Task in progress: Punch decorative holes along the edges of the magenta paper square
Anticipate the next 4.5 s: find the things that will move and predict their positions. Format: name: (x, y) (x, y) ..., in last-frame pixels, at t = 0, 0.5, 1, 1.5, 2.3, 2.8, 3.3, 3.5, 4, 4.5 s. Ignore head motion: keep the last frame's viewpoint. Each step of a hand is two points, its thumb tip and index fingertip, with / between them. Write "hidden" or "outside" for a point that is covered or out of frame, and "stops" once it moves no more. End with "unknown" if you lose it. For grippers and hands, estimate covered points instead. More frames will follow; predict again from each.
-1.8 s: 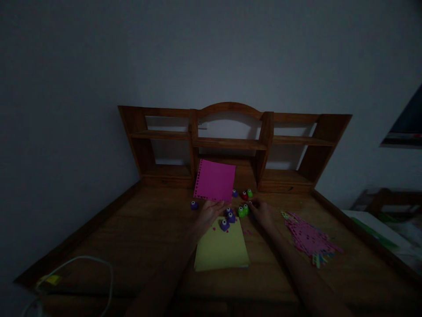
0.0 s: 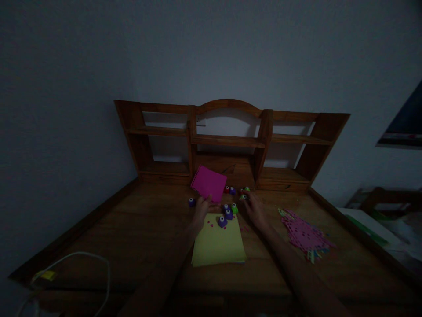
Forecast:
magenta paper square: (209, 183) (206, 178) (214, 179) (208, 176) (210, 176) (210, 178) (204, 176) (206, 176) (213, 176) (217, 177)
green craft punch: (243, 198) (247, 192) (236, 200) (234, 201) stops
left hand: (214, 195)/(213, 196) (215, 195)/(212, 192) (218, 193)/(217, 194) (219, 195)/(217, 193) (221, 196)/(220, 196) (221, 195)/(220, 196) (218, 193)/(217, 193) (217, 192)/(217, 194) (222, 194)/(222, 196) (225, 197)/(224, 197)
right hand: (244, 199)/(242, 192) (247, 194)/(249, 188) (235, 205)/(235, 196) (233, 207)/(234, 198) (232, 211)/(232, 200) (231, 211)/(232, 201) (232, 211)/(232, 200) (232, 211)/(232, 200) (232, 209)/(232, 199) (233, 207)/(232, 199)

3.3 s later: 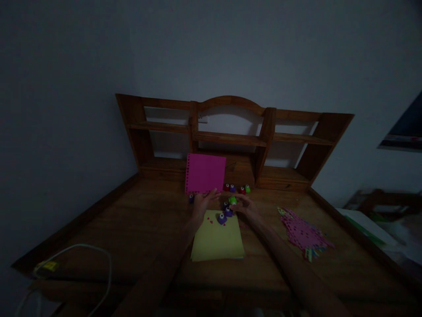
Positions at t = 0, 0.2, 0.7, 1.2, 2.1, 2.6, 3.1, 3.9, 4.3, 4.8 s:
magenta paper square: (205, 173) (207, 173) (214, 173) (218, 175) (216, 179) (224, 178) (224, 179) (227, 179) (225, 182) (223, 183)
left hand: (218, 190)/(217, 190) (217, 189)/(217, 191) (222, 192)/(222, 193) (226, 195)/(224, 194) (227, 195)/(227, 202) (228, 197)/(227, 207) (229, 198)/(227, 209) (228, 200)/(225, 209) (229, 201)/(227, 207) (227, 197)/(226, 209)
right hand: (231, 208)/(233, 198) (231, 208)/(232, 198) (232, 206)/(232, 197) (233, 204)/(232, 197) (235, 202)/(233, 196) (233, 203)/(231, 202) stops

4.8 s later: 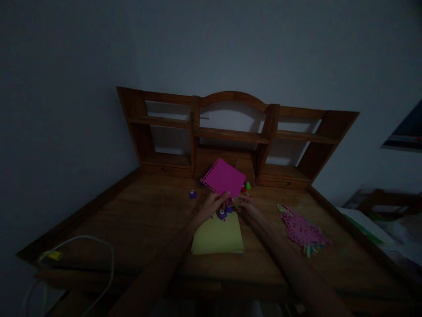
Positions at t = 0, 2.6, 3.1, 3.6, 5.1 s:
left hand: (227, 193)/(226, 205) (229, 198)/(227, 200) (230, 198)/(228, 193) (231, 199)/(230, 201) (219, 187)/(219, 195)

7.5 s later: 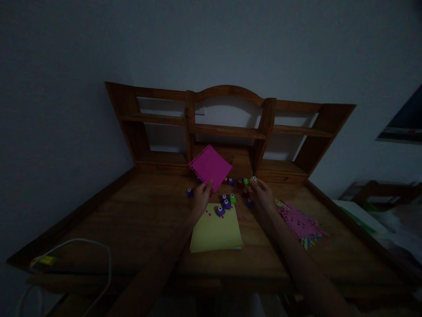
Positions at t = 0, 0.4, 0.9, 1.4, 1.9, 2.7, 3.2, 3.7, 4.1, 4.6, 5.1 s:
magenta paper square: (211, 168) (211, 168) (212, 168) (213, 167) (204, 164) (212, 167) (218, 169) (217, 170) (219, 170) (219, 171) (225, 175)
green craft punch: (253, 181) (246, 186) (239, 194) (239, 195) hidden hidden hidden hidden hidden hidden hidden
purple craft punch: (226, 204) (226, 204) (226, 204) (226, 204) (226, 204) (237, 190) (233, 190) (234, 192) (233, 193) (232, 194) (231, 197)
left hand: (212, 182)/(213, 191) (212, 182)/(212, 191) (212, 182)/(213, 191) (212, 182)/(213, 190) (211, 180)/(214, 183) (219, 186)/(219, 188) (224, 188)/(222, 189) (225, 190)/(223, 191) (225, 191)/(223, 192) (224, 190)/(222, 194) (226, 195)/(225, 200)
right hand: (251, 182)/(252, 180) (244, 189)/(245, 183) (238, 195)/(238, 192) (238, 195)/(238, 188) (228, 208)/(224, 200) (233, 195)/(232, 188) (234, 193)/(231, 189) (230, 197)/(231, 189) (230, 198)/(231, 189) (232, 194)/(230, 191) (233, 194)/(231, 194)

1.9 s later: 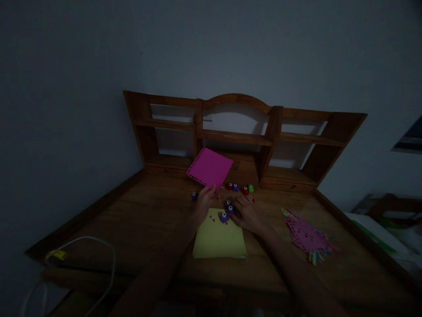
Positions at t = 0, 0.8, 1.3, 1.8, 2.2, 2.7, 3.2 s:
magenta paper square: (210, 169) (218, 172) (224, 175) (223, 175) (225, 175) (225, 176) (231, 180)
purple craft punch: (231, 210) (242, 197) (238, 196) (239, 198) (238, 199) (236, 200) (235, 203)
left hand: (217, 185)/(219, 188) (225, 191)/(224, 193) (229, 194)/(227, 194) (230, 195)/(228, 197) (230, 196)/(228, 197) (229, 195)/(227, 199) (231, 201)/(230, 205)
right hand: (232, 214)/(229, 206) (238, 201)/(237, 194) (239, 199)/(236, 195) (235, 203)/(236, 195) (235, 204)/(236, 195) (237, 200)/(235, 197) (238, 200)/(236, 200)

